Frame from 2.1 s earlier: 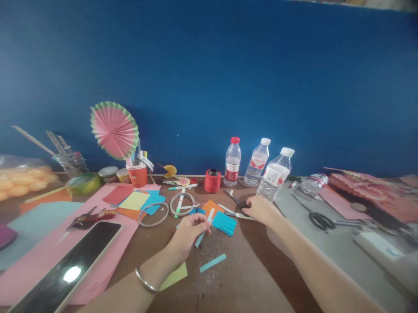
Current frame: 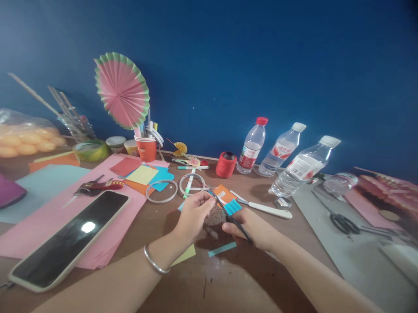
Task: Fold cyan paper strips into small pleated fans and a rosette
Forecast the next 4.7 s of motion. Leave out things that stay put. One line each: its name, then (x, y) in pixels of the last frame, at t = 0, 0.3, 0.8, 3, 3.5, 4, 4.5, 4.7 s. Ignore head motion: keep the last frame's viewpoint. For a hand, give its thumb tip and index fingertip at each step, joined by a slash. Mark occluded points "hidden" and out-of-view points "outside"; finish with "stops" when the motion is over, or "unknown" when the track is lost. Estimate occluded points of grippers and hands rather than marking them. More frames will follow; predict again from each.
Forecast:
small black-handled scissors: (227, 214) (226, 214) (226, 214) (257, 190) stops
light blue paper strip with tape: (211, 200) (211, 200) (211, 200) (214, 200) (222, 204) (219, 197) (221, 200) (221, 203)
left hand: (215, 199)/(215, 205) (216, 199)/(214, 206) (216, 199)/(213, 207) (221, 200)/(218, 190) (223, 206)/(224, 202) (211, 193)/(209, 192) (220, 203)/(220, 203) (219, 204)/(220, 206)
right hand: (223, 228)/(231, 239) (223, 228)/(230, 238) (224, 227)/(230, 237) (229, 310)/outside (227, 205)/(227, 204) (230, 202)/(231, 202) (227, 203)/(226, 209) (226, 204)/(225, 208)

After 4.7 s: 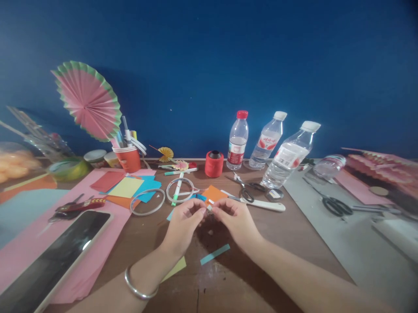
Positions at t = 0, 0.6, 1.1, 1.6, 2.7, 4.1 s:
light blue paper strip with tape: (208, 208) (208, 210) (211, 212) (211, 216) (221, 199) (226, 189)
left hand: (206, 209)/(207, 212) (207, 210)/(207, 214) (208, 212)/(208, 218) (209, 215)/(209, 218) (199, 203)/(197, 204) (227, 243)/(233, 228)
right hand: (213, 208)/(213, 212) (213, 210)/(212, 210) (217, 213)/(213, 214) (218, 213)/(215, 218) (232, 196)/(233, 201) (225, 192)/(221, 194)

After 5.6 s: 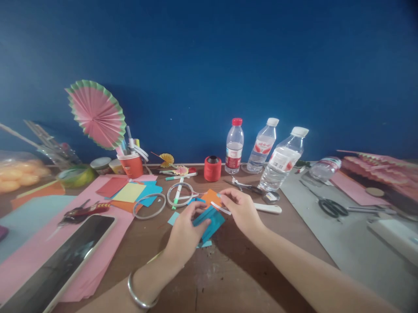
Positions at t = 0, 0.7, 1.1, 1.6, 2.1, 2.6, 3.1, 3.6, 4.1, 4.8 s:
pleated cyan paper square: (209, 223) (209, 222) (210, 230) (215, 231) stops
light blue paper strip with tape: (221, 209) (209, 209) (208, 215) (212, 217) stops
left hand: (207, 220)/(208, 208) (207, 214)/(210, 217) (208, 216)/(212, 212) (214, 222)/(216, 217) (214, 222)/(217, 218) (213, 223)/(216, 220) (212, 222)/(216, 222) stops
right hand: (223, 195)/(220, 196) (212, 211)/(210, 216) (212, 214)/(211, 215) (216, 216)/(217, 219) stops

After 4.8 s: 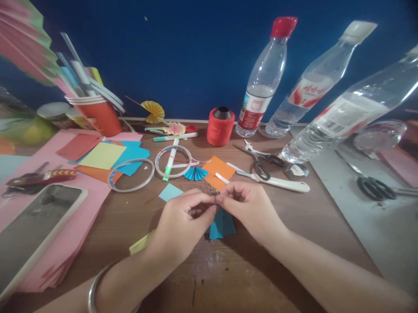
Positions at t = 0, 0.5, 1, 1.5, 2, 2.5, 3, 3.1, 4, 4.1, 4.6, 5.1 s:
pleated cyan paper square: (221, 222) (221, 220) (221, 221) (222, 222) (223, 222) (223, 222) (222, 221) (222, 221) (223, 221) (223, 222) (211, 211) (210, 208)
light blue paper strip with tape: (216, 200) (216, 197) (215, 199) (216, 199) (217, 199) (217, 201) (216, 201) (216, 201) (215, 201) (216, 200) (217, 193) (209, 189)
left hand: (214, 209)/(220, 207) (216, 204)/(218, 198) (216, 205)/(219, 200) (217, 206)/(222, 196) (217, 206)/(221, 195) (216, 204)/(221, 197) (216, 205)/(222, 197) (216, 205)/(222, 197) (215, 206)/(222, 204) (213, 202)/(217, 208) (199, 192)/(201, 200) (197, 189)/(200, 193)
right hand: (219, 199)/(223, 206) (221, 196)/(223, 202) (219, 197)/(221, 203) (221, 198)/(223, 203) (221, 199)/(223, 203) (221, 200)/(223, 204) (221, 201)/(223, 205) (221, 202)/(223, 206) (220, 202)/(222, 205) (219, 201)/(220, 204) (217, 196)/(220, 195) (221, 188)/(222, 193)

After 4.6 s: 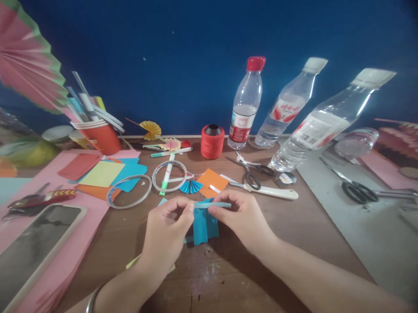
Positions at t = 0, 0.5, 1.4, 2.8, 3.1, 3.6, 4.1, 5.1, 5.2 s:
pleated cyan paper square: (205, 223) (204, 221) (209, 219) (211, 225) (210, 226) (211, 227) stops
left hand: (193, 205)/(196, 213) (191, 203)/(194, 207) (197, 203)/(199, 211) (204, 206)/(202, 218) (197, 205)/(198, 220) (208, 209)/(207, 211) (208, 212)/(206, 222) stops
right hand: (210, 208)/(213, 208) (213, 201)/(214, 205) (216, 199)/(215, 202) (216, 202)/(217, 206) stops

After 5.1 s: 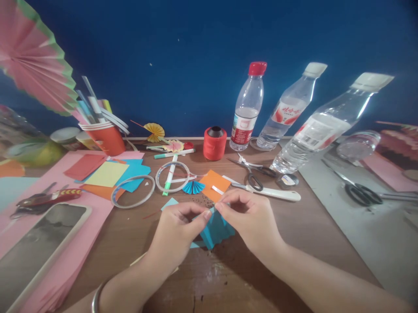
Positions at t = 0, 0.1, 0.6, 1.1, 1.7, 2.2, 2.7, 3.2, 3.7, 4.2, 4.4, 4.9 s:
pleated cyan paper square: (216, 229) (215, 229) (215, 233) (212, 227) (213, 229) (215, 235) (216, 239) (216, 235) (214, 214) (208, 197) (206, 195) (213, 208)
light blue paper strip with tape: (212, 210) (212, 210) (211, 206) (211, 202) (210, 204) (211, 205) (211, 205) (211, 206) (206, 198) (202, 180) (202, 178) (197, 205)
left hand: (212, 212)/(212, 219) (212, 214)/(212, 219) (214, 214)/(214, 215) (207, 207)/(207, 213) (208, 208)/(209, 205) (209, 208)/(210, 211) (212, 213)/(213, 212) (210, 209)/(212, 209) (205, 204)/(201, 194) (206, 205)/(196, 188) (201, 203)/(192, 189) (169, 202)/(168, 193)
right hand: (219, 205)/(221, 209) (219, 205)/(222, 209) (218, 210)/(217, 214) (217, 205)/(216, 190) (215, 205)/(219, 196) (216, 207)/(219, 197) (213, 211)/(215, 212) (216, 204)/(213, 203) (222, 192)/(220, 193) (223, 192)/(224, 201) (224, 192)/(223, 201) (224, 190)/(215, 190)

